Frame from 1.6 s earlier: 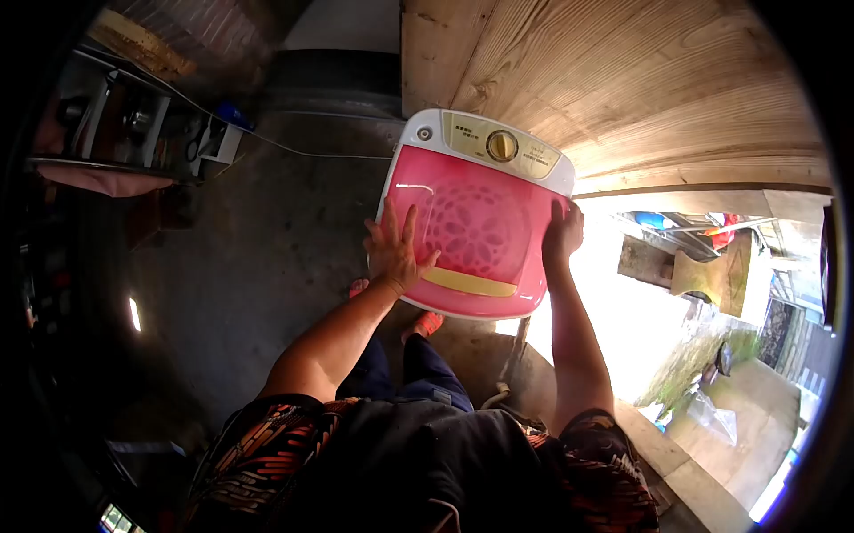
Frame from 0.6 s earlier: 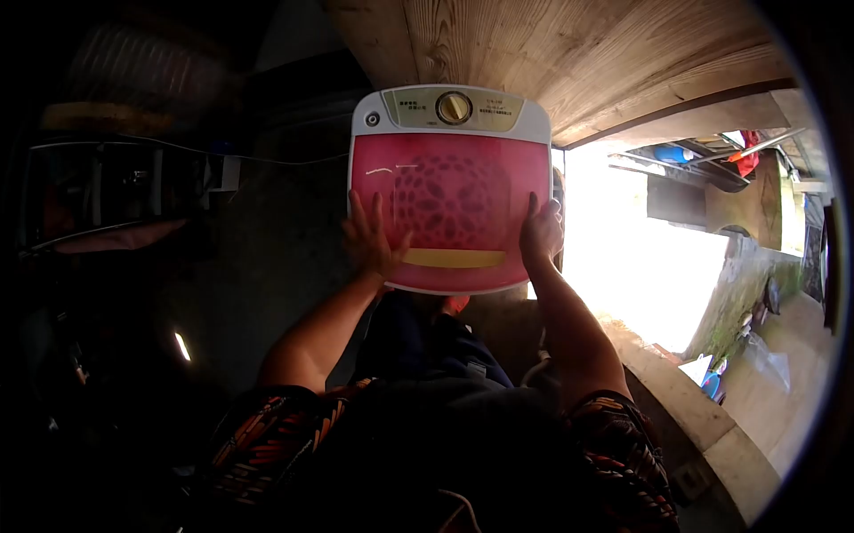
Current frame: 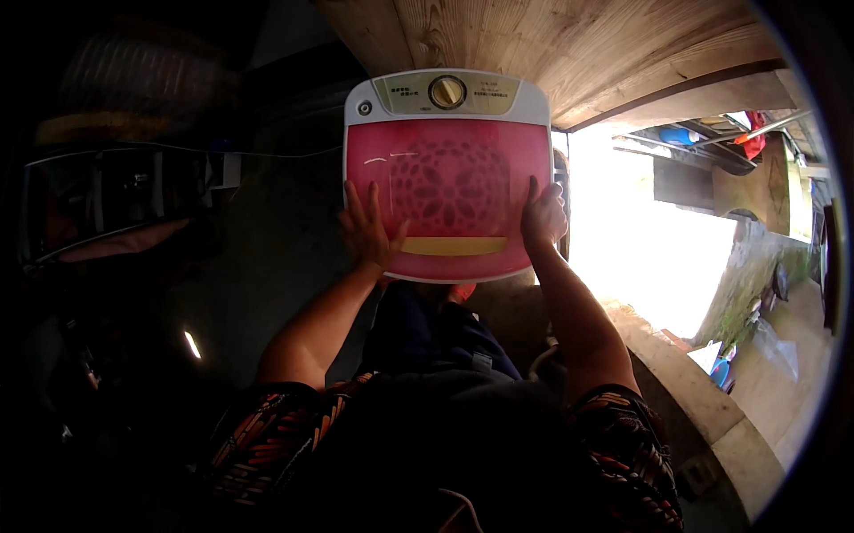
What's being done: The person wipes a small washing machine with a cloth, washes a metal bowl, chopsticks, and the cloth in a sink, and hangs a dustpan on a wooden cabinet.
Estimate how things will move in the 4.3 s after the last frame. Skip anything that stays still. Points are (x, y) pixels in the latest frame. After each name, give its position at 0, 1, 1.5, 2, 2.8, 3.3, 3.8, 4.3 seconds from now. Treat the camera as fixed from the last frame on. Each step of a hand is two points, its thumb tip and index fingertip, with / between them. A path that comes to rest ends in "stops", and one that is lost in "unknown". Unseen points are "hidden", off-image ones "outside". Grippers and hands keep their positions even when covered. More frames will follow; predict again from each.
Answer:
right hand: (535, 178)/(550, 194) (534, 178)/(550, 193) (534, 178)/(549, 193) (533, 178)/(549, 193) (533, 179)/(554, 188) (510, 166)/(540, 141) stops

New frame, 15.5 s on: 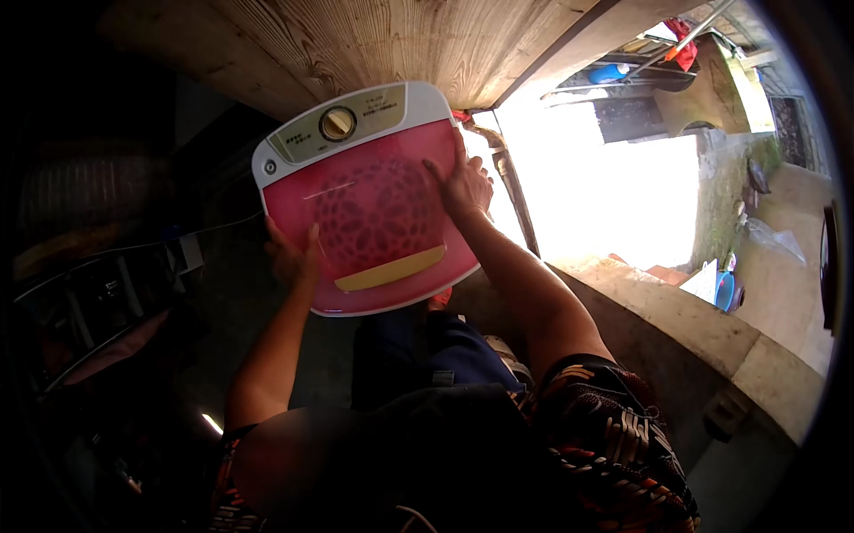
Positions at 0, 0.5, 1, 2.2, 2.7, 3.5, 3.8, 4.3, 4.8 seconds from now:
left hand: (316, 227)/(266, 218) (304, 214)/(264, 206) (302, 216)/(261, 217) (302, 219)/(261, 215) (301, 218)/(256, 213) (299, 217)/(255, 211) (298, 217)/(256, 210) (296, 218)/(256, 211) (304, 219)/(262, 215)
right hand: (425, 163)/(462, 131) (434, 139)/(466, 147) (424, 132)/(457, 153) (426, 131)/(461, 148) (427, 134)/(460, 153) (428, 141)/(461, 160) (429, 142)/(460, 162) (428, 142)/(461, 162) (427, 128)/(463, 144)

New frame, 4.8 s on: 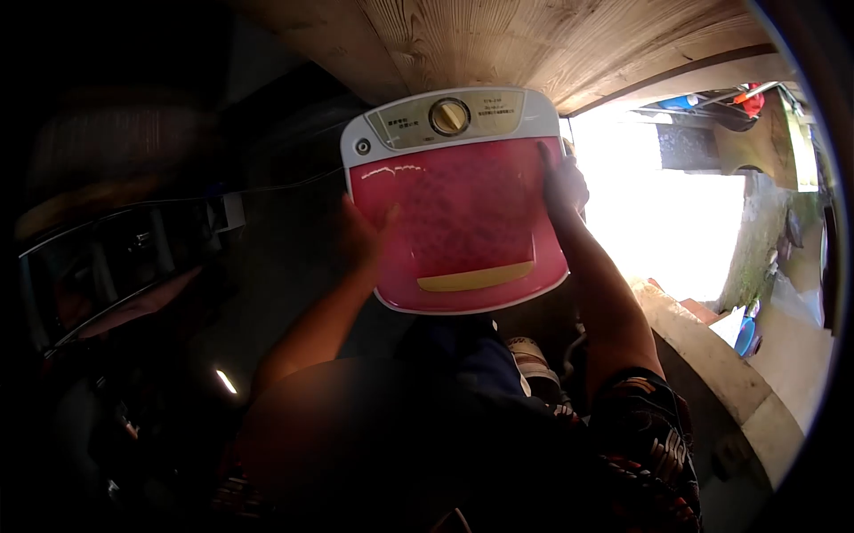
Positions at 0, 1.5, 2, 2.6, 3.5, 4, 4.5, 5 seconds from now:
right hand: (539, 140)/(563, 161) (544, 155)/(565, 180) (543, 156)/(563, 179) (543, 155)/(563, 177) (532, 157)/(564, 176) (531, 156)/(563, 175) (532, 156)/(565, 175) (533, 163)/(560, 151)

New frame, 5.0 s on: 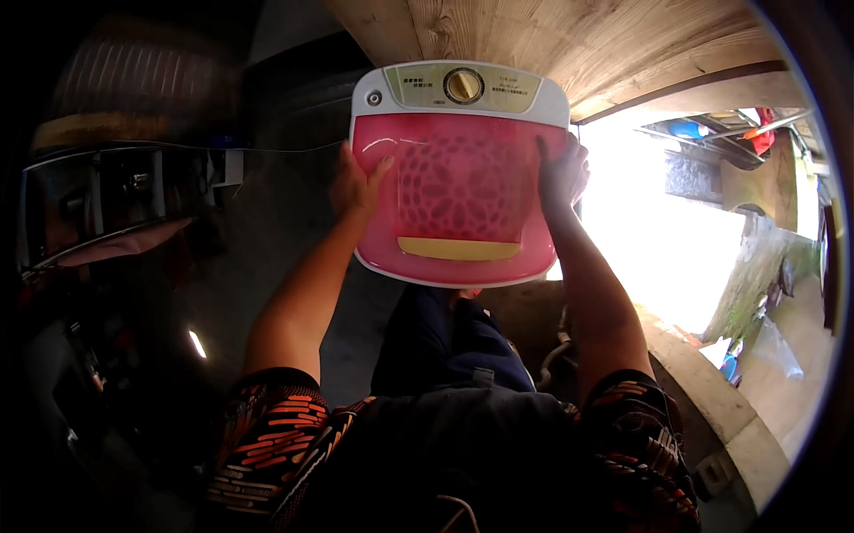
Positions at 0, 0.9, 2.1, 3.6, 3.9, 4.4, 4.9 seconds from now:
small white washing machine with pink lid: (459, 176) (446, 169) (434, 140) stops
gray-brown cloth: hidden hidden hidden hidden (547, 531) (558, 517) (568, 505)
left hand: (391, 159)/(346, 141) (393, 164)/(370, 131) (420, 265)/(425, 223) (429, 257)/(424, 220) (436, 256)/(442, 231) (579, 505)/(581, 494) (547, 510)/(552, 504)
right hand: (539, 139)/(567, 135) (512, 175)/(526, 148) (475, 289)/(510, 270) (543, 490)/(546, 488) outside (564, 529)/(578, 519) (572, 523)/(591, 498)

